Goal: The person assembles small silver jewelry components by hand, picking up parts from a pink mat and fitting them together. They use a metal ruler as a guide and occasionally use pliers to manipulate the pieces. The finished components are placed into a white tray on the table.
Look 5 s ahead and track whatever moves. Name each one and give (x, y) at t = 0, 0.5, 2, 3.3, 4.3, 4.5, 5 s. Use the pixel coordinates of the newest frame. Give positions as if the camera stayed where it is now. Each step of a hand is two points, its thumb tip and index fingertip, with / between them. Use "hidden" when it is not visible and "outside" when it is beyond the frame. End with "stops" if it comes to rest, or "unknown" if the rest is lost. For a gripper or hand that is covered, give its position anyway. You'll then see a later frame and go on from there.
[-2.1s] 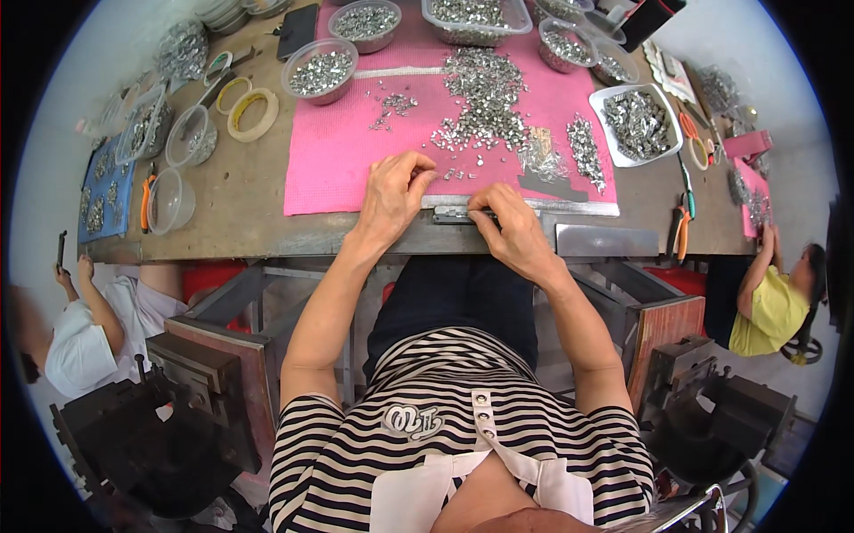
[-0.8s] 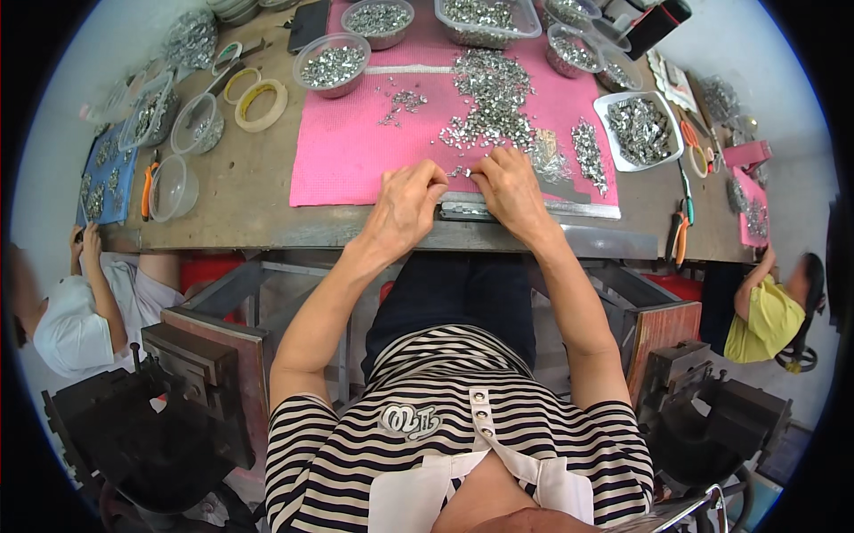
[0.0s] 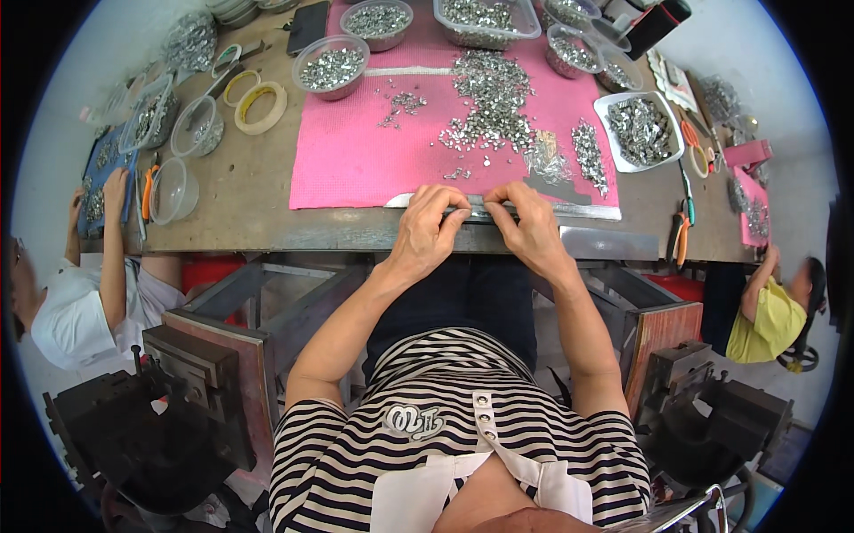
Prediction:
small silver jewelry piece: hidden hidden hidden hidden (473, 161) (487, 165) (491, 213)
left hand: (463, 212)/(461, 206) (460, 212)/(458, 204) (462, 214)/(462, 207) (444, 176)/(443, 168) (424, 186)/(427, 180) stops
right hand: (490, 207)/(493, 201) (484, 214)/(488, 207) (483, 177)/(486, 173) (489, 213)/(493, 210) (477, 167)/(480, 161) (494, 173)/(497, 168) (497, 213)/(500, 210)

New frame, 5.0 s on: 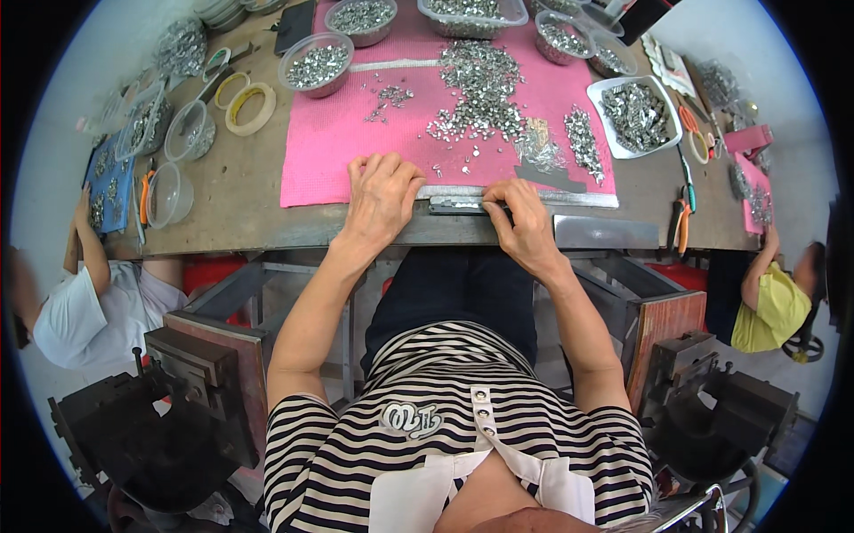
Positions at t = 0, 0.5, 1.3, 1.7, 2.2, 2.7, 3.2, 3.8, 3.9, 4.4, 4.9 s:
small silver jewelry piece: (466, 169) (466, 169) (480, 171) (492, 203) (490, 204) hidden hidden hidden hidden hidden hidden
small silver jewelry piece: hidden hidden (469, 162) (469, 162) (469, 162) (470, 157) (472, 165) (492, 201) (492, 202) hidden hidden
small silver jewelry piece: hidden hidden hidden hidden hidden (444, 171) (448, 170) (410, 95) (410, 94) hidden hidden
left hand: (418, 181)/(418, 177) (418, 183)/(418, 178) (475, 204)/(473, 198) (475, 209)/(477, 201) (450, 188)/(449, 176) (441, 175)/(438, 169) (441, 174)/(446, 167) (402, 94)/(404, 86) (402, 92)/(404, 85) (445, 165)/(448, 159) (440, 163)/(441, 159)
right hand: (489, 204)/(492, 200) (491, 209)/(492, 202) (486, 175)/(489, 171) (498, 203)/(502, 196) (494, 207)/(497, 201) (472, 164)/(476, 160) (477, 169)/(480, 164) (498, 204)/(500, 197) (498, 204)/(500, 198) (534, 197)/(532, 189) (538, 191)/(535, 183)

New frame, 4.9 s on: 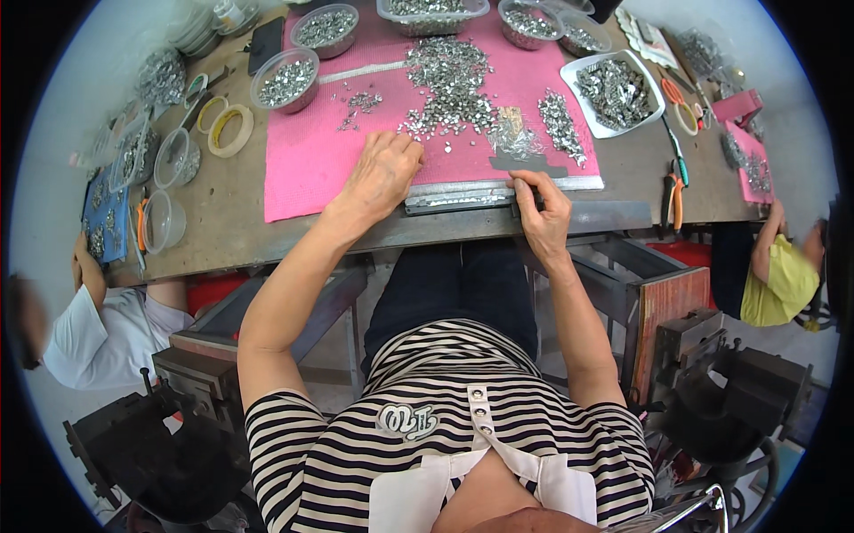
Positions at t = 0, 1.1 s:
left hand: (416, 163)/(416, 159) (471, 199)/(473, 193)

